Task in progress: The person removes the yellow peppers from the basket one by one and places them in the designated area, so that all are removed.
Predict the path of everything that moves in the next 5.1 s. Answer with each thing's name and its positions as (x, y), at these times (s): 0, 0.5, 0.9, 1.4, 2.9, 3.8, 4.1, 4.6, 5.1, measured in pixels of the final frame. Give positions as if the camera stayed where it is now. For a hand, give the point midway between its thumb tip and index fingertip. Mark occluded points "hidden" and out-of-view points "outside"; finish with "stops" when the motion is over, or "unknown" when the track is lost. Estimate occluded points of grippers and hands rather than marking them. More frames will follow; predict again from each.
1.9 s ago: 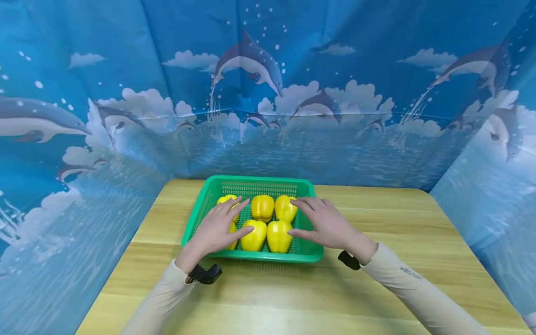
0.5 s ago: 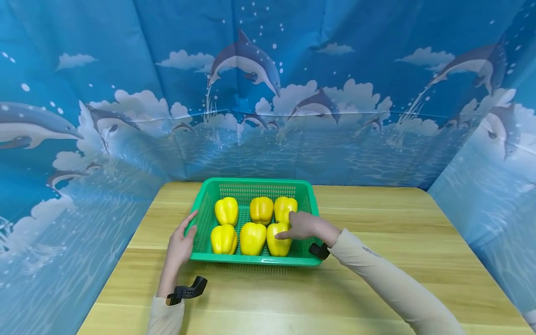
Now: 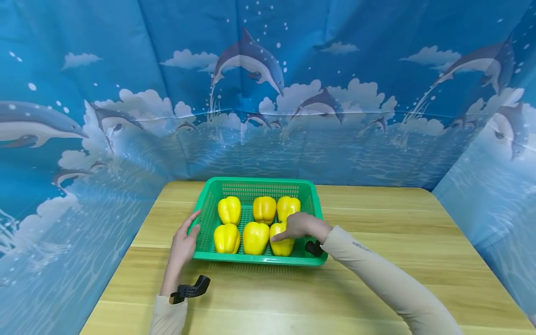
yellow bell pepper: (281, 240) (281, 240) (281, 240) (282, 239) (278, 239) (282, 234) (284, 229) (290, 216) (298, 203)
right hand: (291, 237) (290, 240) (289, 239) (288, 238) (285, 235) (289, 223) (290, 220) (297, 210) (304, 198)

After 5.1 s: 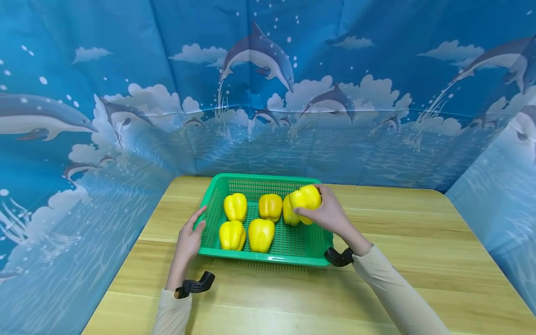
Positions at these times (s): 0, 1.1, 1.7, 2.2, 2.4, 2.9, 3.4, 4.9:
yellow bell pepper: (306, 203) (332, 192) (344, 192) (352, 194) (352, 196) (348, 200) (345, 205) (346, 206)
right hand: (311, 197) (341, 186) (353, 185) (360, 188) (361, 188) (357, 193) (355, 198) (360, 199)

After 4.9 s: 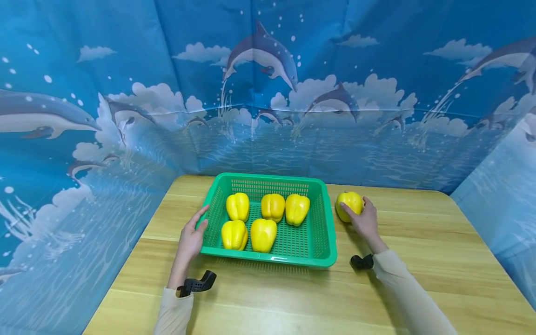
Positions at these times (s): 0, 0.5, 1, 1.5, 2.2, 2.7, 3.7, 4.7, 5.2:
yellow bell pepper: (296, 209) (296, 209) (296, 209) (296, 209) (296, 209) (295, 209) (295, 210) (297, 203) (297, 196)
right hand: (363, 200) (363, 189) (340, 182) (322, 185) (299, 191) (301, 196) (301, 199) (302, 194) (303, 188)

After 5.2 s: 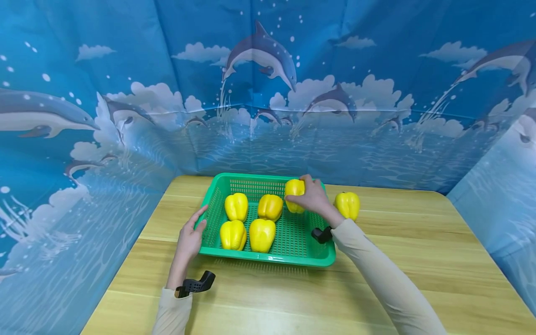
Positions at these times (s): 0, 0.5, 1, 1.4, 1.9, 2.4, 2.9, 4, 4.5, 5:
yellow bell pepper: (296, 196) (300, 191) (311, 186) (326, 185) (348, 184) (368, 187) (375, 193) (373, 205) stops
right hand: (302, 187) (308, 184) (318, 179) (334, 179) (356, 177) (378, 179) (386, 186) (385, 197) stops

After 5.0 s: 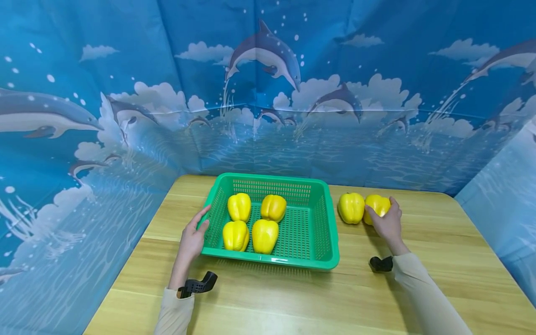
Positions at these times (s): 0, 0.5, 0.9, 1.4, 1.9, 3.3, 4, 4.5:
right hand: (389, 201) (392, 201) (393, 190) (368, 176) (319, 178) (271, 228) (271, 226) (267, 225)

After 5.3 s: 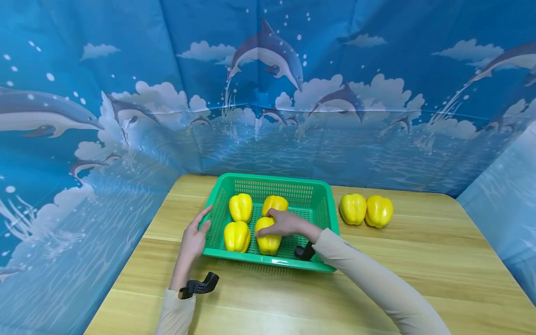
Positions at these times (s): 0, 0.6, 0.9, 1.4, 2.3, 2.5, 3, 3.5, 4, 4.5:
yellow bell pepper: (268, 235) (270, 228) (274, 218) (282, 202) (323, 183) (337, 182) (373, 186) (402, 191) (413, 200) (408, 209)
right hand: (269, 226) (271, 218) (277, 209) (288, 192) (332, 171) (350, 171) (386, 176) (415, 183) (426, 193) (423, 204)

